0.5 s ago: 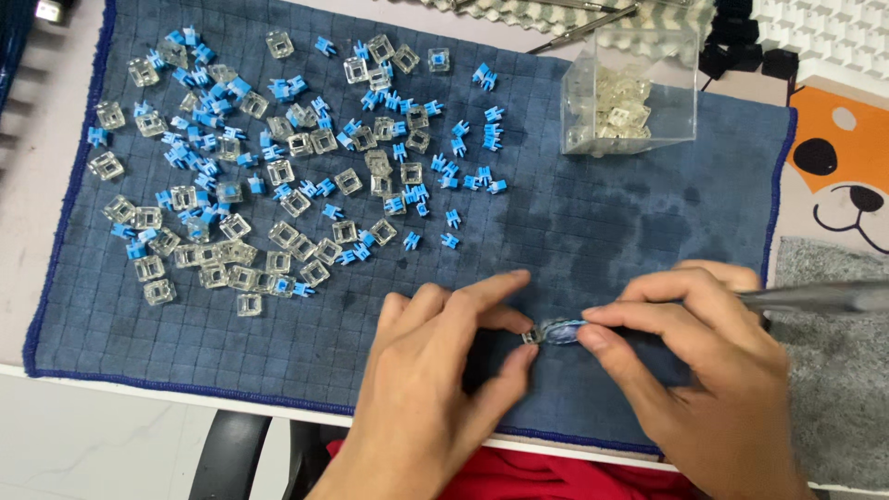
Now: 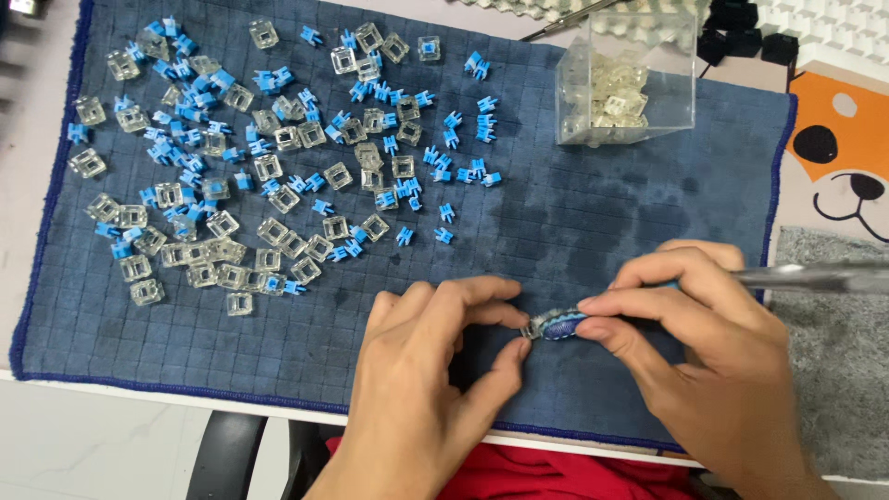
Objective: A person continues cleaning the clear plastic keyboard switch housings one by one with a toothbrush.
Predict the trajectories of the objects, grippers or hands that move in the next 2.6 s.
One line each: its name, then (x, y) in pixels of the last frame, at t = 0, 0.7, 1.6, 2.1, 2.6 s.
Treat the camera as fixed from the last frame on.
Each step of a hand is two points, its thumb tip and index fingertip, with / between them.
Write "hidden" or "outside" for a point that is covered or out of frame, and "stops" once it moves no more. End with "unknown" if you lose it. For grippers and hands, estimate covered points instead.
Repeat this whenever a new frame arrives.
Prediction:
toothbrush with blue head and gray handle: (725, 282) (695, 266) (778, 296) (776, 298) (765, 294)
left hand: (525, 347)/(516, 298) (527, 353)/(513, 266) (704, 108)/outside (502, 191)/(493, 159) (391, 170)/(401, 150)
right hand: (584, 313)/(588, 306) (565, 299)/(565, 292) (666, 316)/(656, 294) (660, 317)/(653, 297) (642, 305)/(641, 292)

